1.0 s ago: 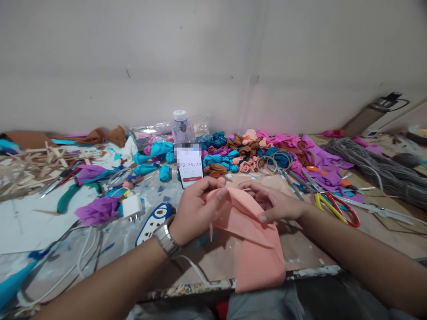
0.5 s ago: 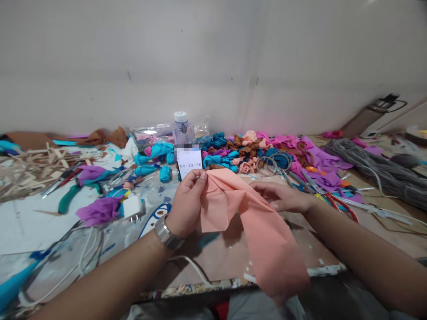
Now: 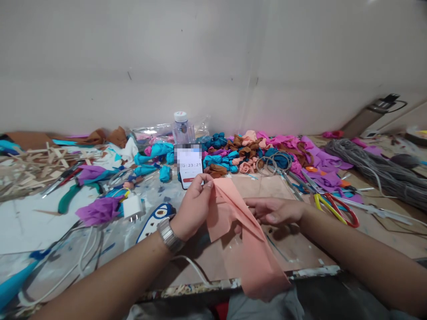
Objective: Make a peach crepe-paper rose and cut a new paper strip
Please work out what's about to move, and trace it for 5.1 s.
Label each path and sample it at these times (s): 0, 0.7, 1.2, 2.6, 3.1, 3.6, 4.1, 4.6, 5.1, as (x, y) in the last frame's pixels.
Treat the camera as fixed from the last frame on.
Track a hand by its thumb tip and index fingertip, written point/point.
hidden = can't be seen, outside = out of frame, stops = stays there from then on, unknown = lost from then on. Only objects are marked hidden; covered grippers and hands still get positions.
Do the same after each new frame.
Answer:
peach crepe-paper sheet: (246, 228) (295, 179) (244, 212) (282, 244) (295, 234) (253, 175) (247, 186) (249, 220) (259, 240)
left hand: (214, 181)/(214, 184) (238, 207)/(235, 184) (250, 251)/(249, 199) (235, 314)/(278, 275) (235, 262)/(248, 257) (220, 190)/(222, 186) (233, 209)/(225, 208) (247, 224)/(243, 202) (246, 222)/(246, 194)
right hand: (270, 220)/(232, 212) (282, 158)/(267, 154) (285, 154)/(268, 154) (254, 188)/(252, 174) (281, 153)/(278, 153) (309, 141)/(277, 147) (264, 162)/(260, 164) (256, 177)/(256, 152) (253, 181)/(254, 153)

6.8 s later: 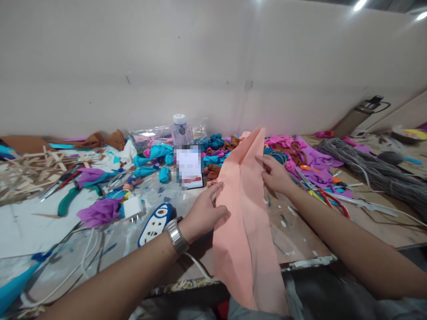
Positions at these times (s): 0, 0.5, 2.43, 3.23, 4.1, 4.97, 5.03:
peach crepe-paper sheet: (244, 218) (244, 214) (262, 192) (263, 193) (276, 195) (271, 192) (271, 192)
scissors with yellow and red handles: (320, 193) (320, 193) (328, 203) (383, 307) hidden outside outside
left hand: (225, 210)/(226, 183) (225, 210)/(225, 180) (255, 254)/(262, 230) (248, 240)/(259, 220) (274, 253)/(274, 252) (276, 255)/(275, 239) (279, 255)/(281, 240)
right hand: (263, 174)/(253, 157) (262, 171)/(259, 153) (321, 203)/(319, 194) (362, 288)/(336, 274) unknown

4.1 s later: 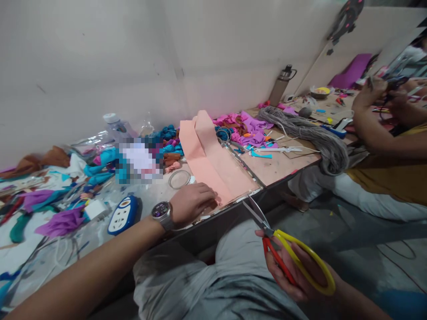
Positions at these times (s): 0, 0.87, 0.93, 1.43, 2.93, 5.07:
scissors with yellow and red handles: hidden (256, 255) (256, 253) (261, 247) (248, 231) (247, 228)
left hand: (214, 200)/(219, 201) (217, 202)/(218, 193) (219, 201)/(222, 192) (217, 202)/(219, 199) (220, 209)/(223, 207) (224, 207)/(226, 206)

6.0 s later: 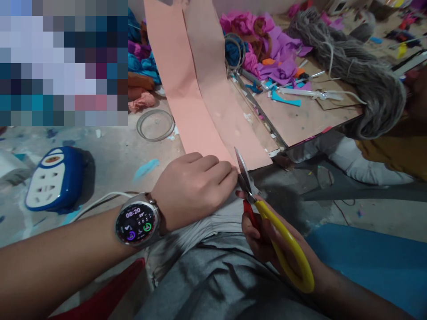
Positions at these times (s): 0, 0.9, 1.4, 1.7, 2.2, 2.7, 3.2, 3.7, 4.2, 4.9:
right hand: (259, 219)/(242, 200) (260, 219)/(244, 205) (262, 218)/(246, 206) (261, 217)/(245, 203) (259, 219)/(244, 204) (255, 222)/(244, 201) (255, 223)/(243, 199) (254, 221)/(242, 200) (262, 222)/(241, 199) (275, 237)/(250, 205)

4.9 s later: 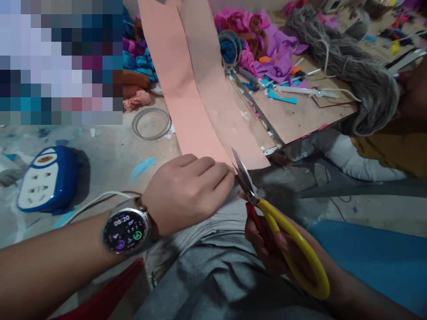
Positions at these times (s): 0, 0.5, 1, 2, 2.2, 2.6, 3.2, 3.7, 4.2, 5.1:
scissors with yellow and red handles: (266, 213) (263, 211) (261, 209) (257, 209) stops
left hand: (227, 182)/(230, 177) (227, 187)/(230, 182) (230, 191)/(233, 185) (234, 191)/(239, 182) (234, 191)/(238, 183) (232, 191)/(237, 184) (233, 192)/(233, 186) stops
right hand: (271, 233)/(247, 203) (269, 228)/(250, 209) (263, 218)/(249, 216) unknown

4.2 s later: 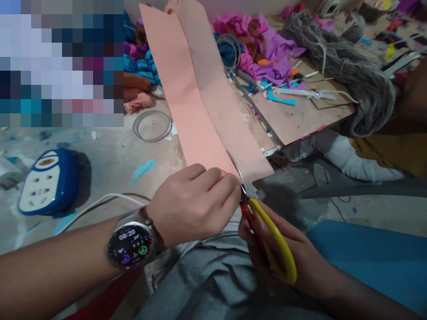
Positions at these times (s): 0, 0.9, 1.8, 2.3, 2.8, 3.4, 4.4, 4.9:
peach crepe-paper sheet: (202, 98) (202, 98) (208, 106) (210, 108) (209, 109) (209, 109) (208, 108) (213, 109)
left hand: (235, 194)/(235, 188) (235, 196)/(237, 188) (241, 212)/(247, 198) (242, 223)/(250, 205) (241, 223)/(249, 205) (241, 225)/(249, 206) (241, 226)/(250, 207) (244, 221)/(250, 206)
right hand: (251, 219)/(237, 198) (254, 218)/(241, 204) (256, 216)/(249, 220) (261, 219)/(243, 209) (256, 219)/(241, 202) (253, 219)/(239, 209) (250, 219)/(235, 198) unknown

